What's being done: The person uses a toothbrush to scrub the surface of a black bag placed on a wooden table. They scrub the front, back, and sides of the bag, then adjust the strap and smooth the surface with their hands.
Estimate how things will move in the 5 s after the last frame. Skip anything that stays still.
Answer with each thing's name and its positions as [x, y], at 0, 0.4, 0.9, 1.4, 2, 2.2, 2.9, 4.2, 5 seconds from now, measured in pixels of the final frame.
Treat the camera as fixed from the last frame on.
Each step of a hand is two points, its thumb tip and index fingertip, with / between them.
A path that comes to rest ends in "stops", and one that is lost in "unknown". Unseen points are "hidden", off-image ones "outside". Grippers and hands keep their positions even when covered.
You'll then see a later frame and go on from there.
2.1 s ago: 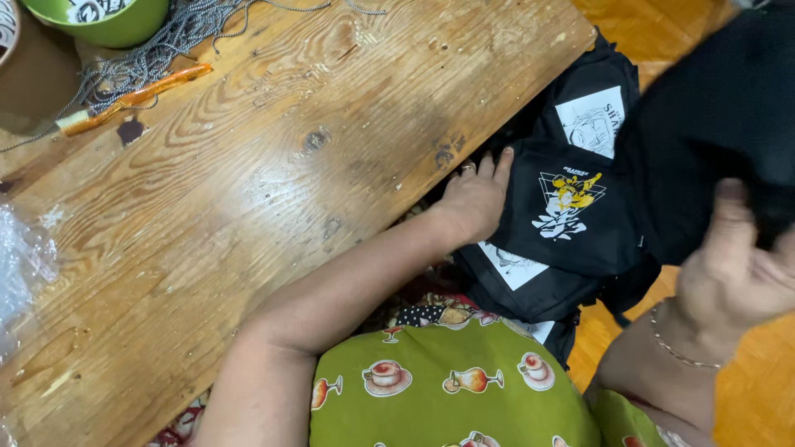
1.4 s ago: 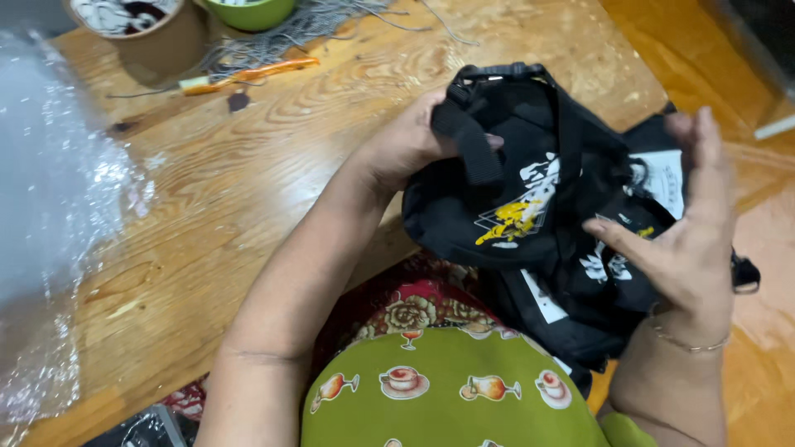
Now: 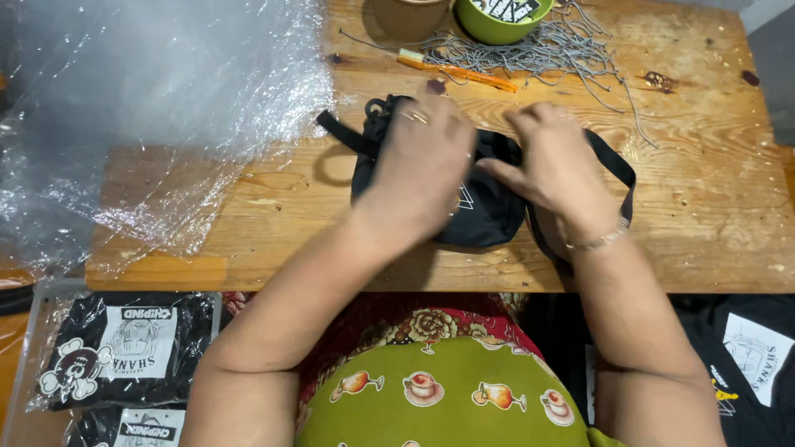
black printed shoulder bag: [441, 176] [445, 175] [456, 177] [447, 165] [441, 161] [439, 162] [433, 161] [437, 154] [426, 146]
orange toothbrush: [457, 72] [457, 72] [457, 85] [479, 100] [481, 118] [472, 144] [452, 132] [521, 114] [446, 175]
left hand: [446, 166]/[459, 133] [464, 204]/[454, 136] [489, 198]/[455, 125] [482, 192]/[434, 112] [474, 187]/[430, 107] [471, 190]/[417, 90] [463, 170]/[413, 96] [456, 138]/[429, 99] [440, 116]/[416, 85]
right hand: [494, 162]/[507, 119] [490, 94]/[493, 101] [477, 82]/[468, 79] [498, 111]/[497, 104] [504, 120]/[499, 119] [488, 138]/[488, 138] [462, 136]/[466, 136] [534, 120]/[539, 121] [449, 174]/[473, 171]

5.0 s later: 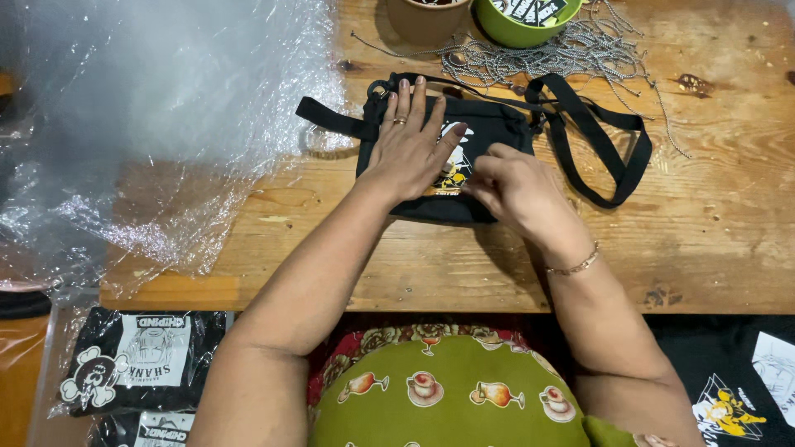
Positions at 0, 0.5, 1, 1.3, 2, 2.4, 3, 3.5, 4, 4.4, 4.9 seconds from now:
orange toothbrush: [462, 191] [467, 193] [487, 157] [484, 141] [435, 136] [489, 144] [435, 127] [480, 93] [454, 113] [441, 122] [451, 152]
left hand: [463, 130]/[442, 95] [463, 128]/[444, 97] [454, 120]/[430, 85] [450, 117]/[415, 73] [429, 109]/[398, 61] [467, 129]/[450, 84] [469, 178]/[450, 143] [469, 189]/[435, 146] [472, 187]/[405, 82] [471, 186]/[402, 80] [482, 194]/[397, 74]
right hand: [464, 188]/[489, 189] [470, 192]/[491, 189] [498, 172]/[498, 164] [504, 147]/[507, 144] [443, 148]/[448, 143] [505, 156]/[505, 146] [453, 132]/[450, 124] [490, 104]/[494, 103] [461, 123]/[462, 119] [450, 129]/[454, 128] [458, 157]/[460, 149]

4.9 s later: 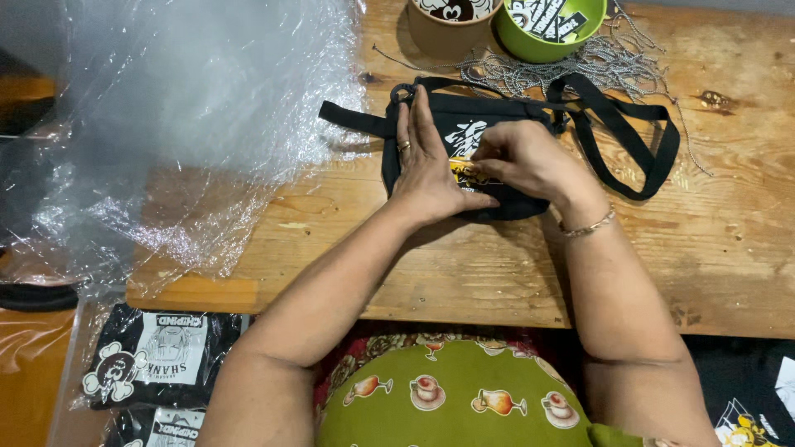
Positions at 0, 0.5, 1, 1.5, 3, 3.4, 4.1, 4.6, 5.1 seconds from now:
orange toothbrush: [467, 164] [477, 183] [525, 191] [571, 149] [542, 124] [484, 128] [513, 135] [522, 128] [461, 161]
left hand: [497, 207]/[417, 88] [441, 118]/[402, 89] [480, 166]/[476, 131] [495, 190]/[465, 127] [492, 202]/[440, 107] [493, 208]/[438, 104] [492, 209]/[438, 104] [495, 209]/[421, 98] [449, 97]/[392, 86]
right hand: [474, 169]/[476, 162] [474, 189]/[479, 190] [543, 193]/[541, 195] [588, 155]/[592, 155] [557, 132]/[559, 126] [498, 138]/[500, 128] [530, 145]/[533, 134] [536, 131]/[535, 128] [470, 171]/[468, 164]

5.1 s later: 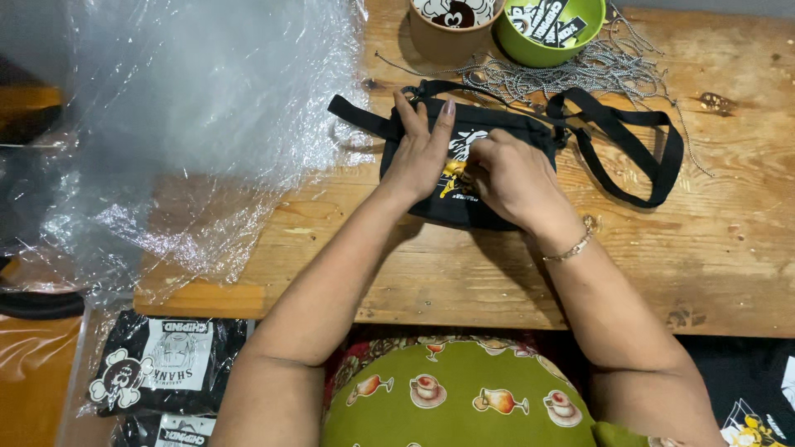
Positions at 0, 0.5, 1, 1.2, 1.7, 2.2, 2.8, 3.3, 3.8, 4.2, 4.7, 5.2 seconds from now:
orange toothbrush: [465, 165] [581, 158] [531, 151] [540, 134] [541, 133] [490, 125] [455, 142] [546, 168] [547, 144] [565, 152] [557, 146] [542, 144]
left hand: [453, 103]/[396, 92] [477, 176]/[449, 126] [479, 183]/[446, 130] [481, 183]/[443, 131] [479, 185]/[437, 130] [479, 192]/[423, 95] [432, 103]/[409, 64] [453, 128]/[439, 100] [464, 157]/[449, 111] [469, 176]/[450, 113] [469, 172]/[436, 115] [471, 173]/[434, 116]
right hand: [474, 175]/[472, 168] [599, 164]/[603, 169] [546, 156]/[548, 149] [549, 138]/[558, 137] [550, 140]/[561, 136] [504, 132]/[508, 129] [459, 150]/[470, 148] [576, 172]/[567, 175] [572, 151]/[570, 151] [582, 160]/[590, 157] [574, 155]/[578, 152] [558, 149]/[559, 145]

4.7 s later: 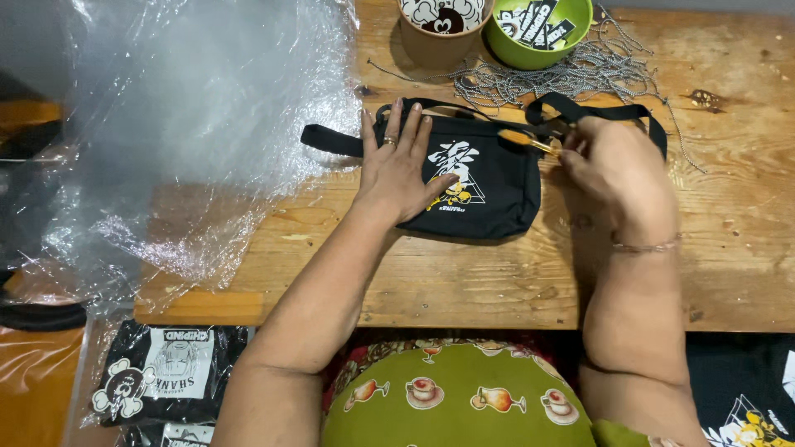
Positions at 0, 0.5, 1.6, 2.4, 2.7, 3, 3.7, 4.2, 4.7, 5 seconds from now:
black printed shoulder bag: [455, 175] [454, 174] [457, 182] [458, 184] [457, 183] [455, 181] [456, 177] [455, 178] [454, 178] [429, 175]
orange toothbrush: [548, 148] [533, 146] [517, 128] [524, 111] [528, 111] [519, 137] [456, 153] [486, 152] [541, 158] [509, 164]
left hand: [462, 175]/[428, 120] [463, 176]/[426, 121] [461, 193]/[423, 97] [459, 190]/[439, 126] [458, 190]/[439, 119] [458, 183]/[433, 148] [470, 157]/[426, 101] [465, 152]/[432, 102] [463, 151]/[436, 114] [477, 170]/[460, 128]
right hand: [564, 157]/[569, 153] [549, 151]/[549, 147] [535, 148]/[532, 136] [547, 127]/[536, 119] [549, 128]/[538, 119] [543, 145]/[537, 139] [464, 165]/[465, 161] [498, 161]/[500, 155] [555, 163]/[555, 163] [523, 168]/[531, 164]

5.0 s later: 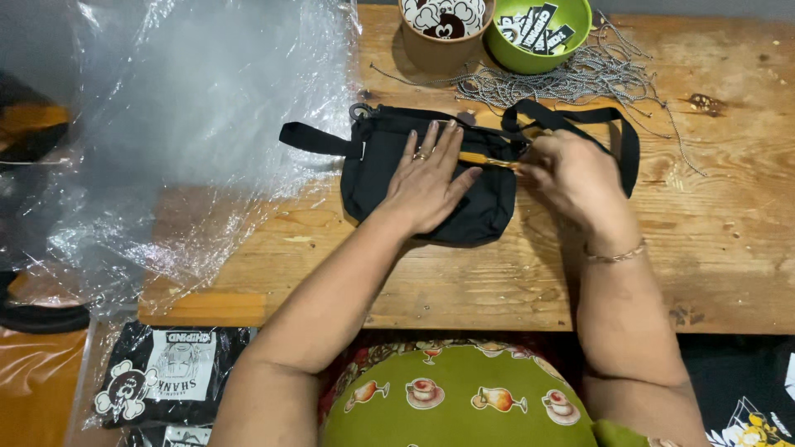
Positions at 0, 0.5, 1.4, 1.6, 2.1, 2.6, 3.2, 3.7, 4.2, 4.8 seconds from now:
black printed shoulder bag: [430, 176] [430, 172] [429, 173] [434, 174] [456, 169] stops
orange toothbrush: [509, 165] [534, 175] [539, 144] [527, 166] [535, 192] [477, 201] [499, 137] [490, 132] [491, 140] [475, 124]
left hand: [477, 171]/[460, 130] [470, 175]/[463, 134] [452, 174]/[457, 133] [451, 168]/[459, 133] [440, 132]/[437, 127] [449, 146]/[445, 140] [458, 161]/[445, 135] [448, 182]/[430, 129] [448, 176]/[428, 128] [448, 171]/[431, 127]
right hand: [524, 169]/[531, 165] [548, 180]/[554, 181] [556, 151]/[563, 150] [544, 174]/[545, 171] [558, 191]/[551, 194] [486, 203]/[484, 198] [512, 149]/[515, 141] [511, 149]/[503, 135] [513, 149]/[508, 139] [492, 138]/[495, 132]

